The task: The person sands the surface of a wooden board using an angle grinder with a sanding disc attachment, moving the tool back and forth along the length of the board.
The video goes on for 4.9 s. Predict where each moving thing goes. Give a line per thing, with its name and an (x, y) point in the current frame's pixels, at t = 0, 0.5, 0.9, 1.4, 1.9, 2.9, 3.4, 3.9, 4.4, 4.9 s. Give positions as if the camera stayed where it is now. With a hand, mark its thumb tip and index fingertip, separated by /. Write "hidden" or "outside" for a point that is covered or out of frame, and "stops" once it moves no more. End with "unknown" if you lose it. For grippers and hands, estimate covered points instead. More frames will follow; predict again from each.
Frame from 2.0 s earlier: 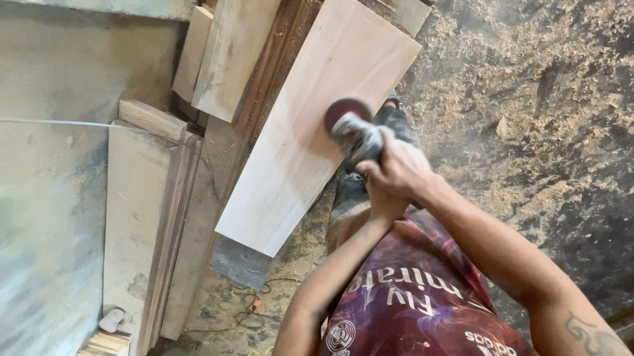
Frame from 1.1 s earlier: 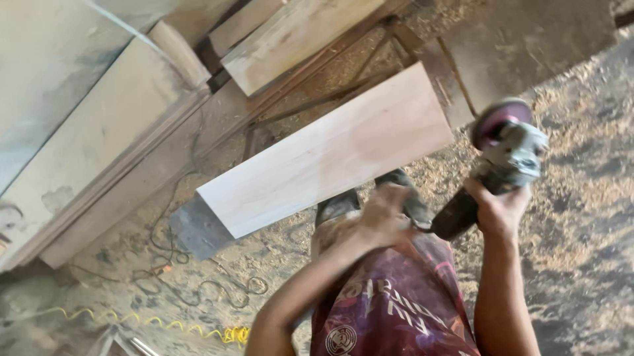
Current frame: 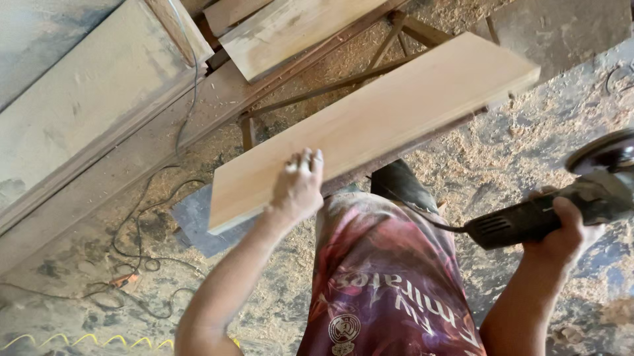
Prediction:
angle grinder with sanding disc: (565, 206) (561, 170) (557, 157) (545, 184) (534, 149) (547, 287) (542, 269) (513, 267) (485, 265) (563, 220)
pale wooden board with stained underside: (369, 131) (315, 96) (263, 56) (284, 22) outside outside stops
pinkish wooden board with orange knot: hidden hidden hidden hidden hidden outside outside outside outside (374, 39)
left hand: (306, 172)/(317, 148) (289, 117)/(273, 112) (250, 36)/(246, 28) outside outside outside outside outside (576, 2)/outside (381, 62)/(378, 58)
right hand: (558, 204)/(581, 187) (561, 167)/(572, 156) (573, 148)/(580, 136) (582, 157)/(571, 153) (545, 145)/(542, 138) (556, 276)/(555, 272) (527, 264)/(523, 261) unknown

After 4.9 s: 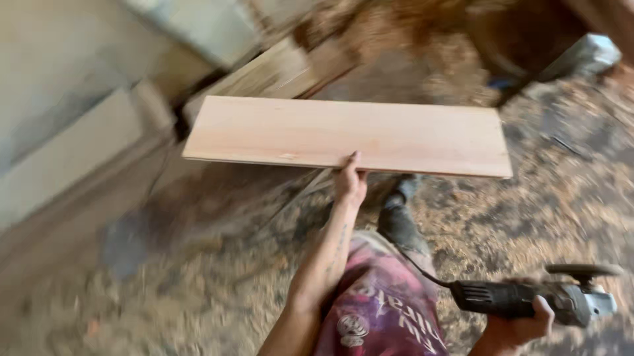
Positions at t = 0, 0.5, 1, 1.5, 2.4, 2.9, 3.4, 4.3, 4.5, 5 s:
angle grinder with sanding disc: (540, 299) (452, 237) (323, 198) (294, 195) (201, 172) (171, 207) (222, 176) (253, 150) (227, 164) (178, 196)
pinkish wooden board with orange knot: (349, 136) (236, 192) (198, 195) (207, 165) (189, 164) stops
left hand: (355, 153)/(353, 150) (247, 207)/(254, 199) (221, 222)/(221, 224) (239, 210)/(218, 176) (223, 230)/(208, 195) (197, 220)/(183, 218) (249, 202)/(232, 195) (267, 192)/(257, 174) (245, 201)/(234, 185) (200, 222)/(191, 212)
right hand: (540, 300)/(540, 282) (448, 243)/(445, 223) (316, 206)/(320, 182) (290, 203)/(295, 185) (192, 180)/(201, 174) (162, 215)/(183, 205) (210, 184)/(223, 181) (246, 157)/(255, 158) (218, 170)/(228, 171) (166, 205)/(180, 199)

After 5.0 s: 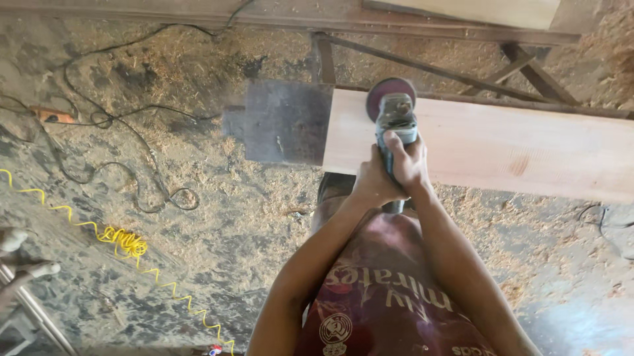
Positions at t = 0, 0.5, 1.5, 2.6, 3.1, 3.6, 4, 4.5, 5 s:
angle grinder with sanding disc: (396, 124) (371, 122) (537, 167) (478, 161) (587, 183) (580, 194) (463, 164) (569, 200) (627, 206)
left hand: (413, 189)/(384, 147) (412, 183)/(377, 143) (539, 235)/(514, 187) (502, 224)/(482, 185) (571, 251)/(550, 200) (542, 249)/(537, 198) (484, 236)/(459, 190) (552, 259)/(535, 210) (593, 256)/(583, 210)
right hand: (391, 136)/(393, 127) (365, 137)/(373, 131) (537, 177)/(533, 168) (483, 177)/(488, 166) (587, 190)/(575, 183) (579, 200)/(569, 192) (468, 184)/(474, 173) (573, 206)/(563, 197) (630, 209)/(610, 202)

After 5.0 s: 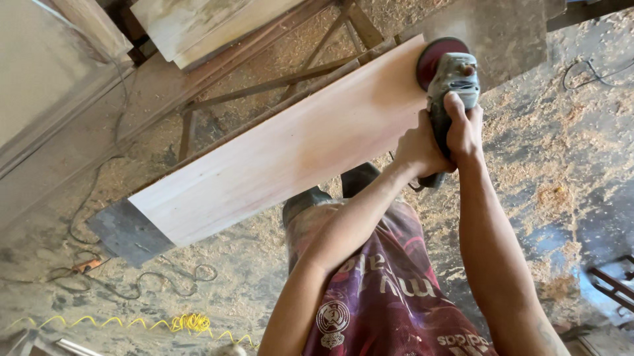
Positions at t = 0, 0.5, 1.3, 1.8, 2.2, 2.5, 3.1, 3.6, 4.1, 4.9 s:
angle grinder with sanding disc: (453, 91) (420, 82) (304, 172) (202, 226) (191, 225) (244, 190) (295, 161) (197, 227) (215, 226) (303, 175)
left hand: (455, 165)/(426, 121) (458, 133)/(422, 109) (344, 228)/(311, 193) (256, 256)/(227, 232) (243, 252)/(210, 232) (293, 238)/(261, 206) (314, 230)/(290, 187) (246, 261)/(213, 238) (263, 255)/(230, 232) (345, 223)/(310, 190)
right hand: (449, 98)/(440, 97) (420, 100)/(423, 84) (297, 193)/(304, 177) (192, 249)/(200, 231) (187, 244)/(205, 219) (235, 212)/(248, 192) (297, 170)/(304, 158) (193, 250)/(204, 227) (210, 247)/(231, 219) (293, 194)/(304, 173)

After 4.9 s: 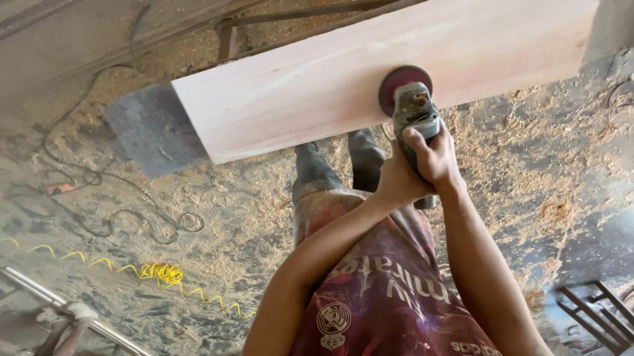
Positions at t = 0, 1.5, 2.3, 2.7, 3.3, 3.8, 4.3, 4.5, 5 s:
angle grinder with sanding disc: (415, 117) (429, 107) (534, 96) (465, 113) (315, 144) (425, 127) (525, 109) (551, 107) (411, 124)
left hand: (443, 181)/(406, 138) (458, 168)/(423, 125) (522, 171)/(494, 121) (459, 188)/(433, 135) (372, 195)/(337, 156) (453, 190)/(425, 143) (528, 176)/(499, 130) (531, 174)/(508, 125) (421, 193)/(390, 141)
right hand: (408, 133)/(413, 116) (423, 124)/(436, 105) (534, 104)/(527, 93) (460, 127)/(458, 118) (320, 164)/(338, 142) (421, 146)/(435, 128) (529, 122)/(524, 108) (549, 116)/(537, 108) (406, 139)/(409, 125)

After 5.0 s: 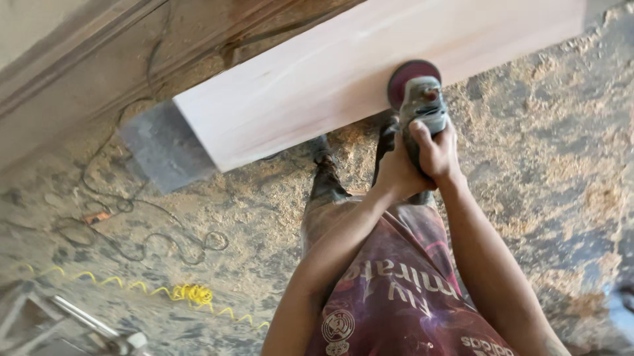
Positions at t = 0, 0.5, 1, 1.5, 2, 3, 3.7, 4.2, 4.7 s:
angle grinder with sanding disc: (422, 109) (264, 142) (253, 149) (276, 143) (316, 142) (458, 89) (301, 123) (303, 127) (421, 90)
left hand: (440, 179)/(403, 130) (312, 187)/(274, 156) (307, 188)/(270, 159) (319, 195)/(284, 159) (364, 184)/(332, 154) (465, 163)/(433, 114) (340, 180)/(308, 138) (357, 176)/(328, 144) (420, 165)/(394, 111)
right hand: (417, 124)/(420, 110) (257, 162)/(276, 141) (249, 170)/(270, 147) (271, 166)/(287, 145) (312, 164)/(329, 136) (451, 107)/(461, 89) (298, 145)/(315, 126) (302, 149)/(319, 127) (411, 108)/(420, 93)

